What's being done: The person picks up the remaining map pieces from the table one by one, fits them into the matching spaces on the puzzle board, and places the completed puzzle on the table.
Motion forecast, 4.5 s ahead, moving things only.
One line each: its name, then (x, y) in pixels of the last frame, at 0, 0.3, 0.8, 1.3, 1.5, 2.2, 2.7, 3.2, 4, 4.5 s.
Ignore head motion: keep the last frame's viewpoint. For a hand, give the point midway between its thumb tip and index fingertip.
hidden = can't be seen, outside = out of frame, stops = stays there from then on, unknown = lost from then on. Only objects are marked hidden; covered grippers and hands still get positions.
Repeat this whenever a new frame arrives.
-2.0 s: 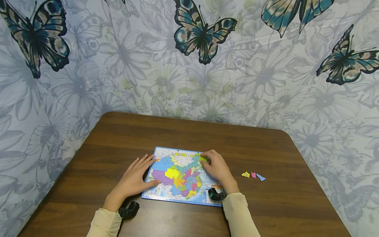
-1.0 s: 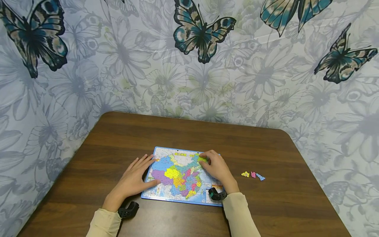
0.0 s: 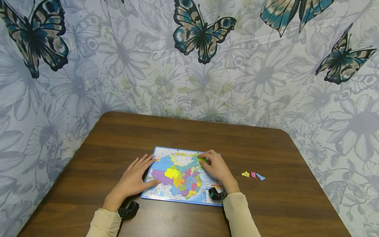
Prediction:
right hand: (198, 161) (198, 161) (202, 160) (208, 159) (212, 158) (220, 157) (224, 159) (231, 163) (241, 169) (245, 172)

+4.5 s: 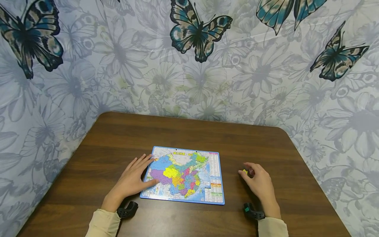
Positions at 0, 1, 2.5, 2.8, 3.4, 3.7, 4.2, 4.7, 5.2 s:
small yellow map puzzle piece: (245, 172) (244, 172) (243, 172) (242, 171) (240, 170) (238, 169) (237, 168) (234, 165) (232, 164)
right hand: (243, 170) (242, 173) (241, 172) (240, 171) (238, 170) (236, 169) (235, 168) (232, 166) (230, 165)

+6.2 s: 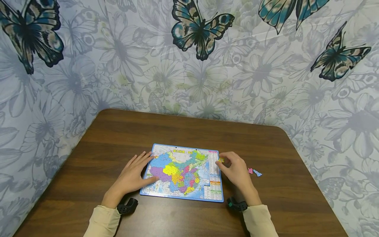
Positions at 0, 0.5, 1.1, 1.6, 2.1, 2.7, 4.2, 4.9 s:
small yellow map puzzle piece: (221, 161) (214, 161) (207, 163) (202, 164) (198, 166) (193, 167) stops
right hand: (218, 161) (211, 162) (204, 165) (199, 166) (193, 168) (189, 169) stops

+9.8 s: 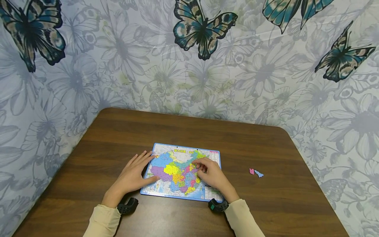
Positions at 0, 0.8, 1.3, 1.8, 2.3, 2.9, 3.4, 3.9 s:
right hand: (195, 169) (193, 170) (193, 171) (197, 169) (205, 166) (216, 164) (222, 164) (230, 166)

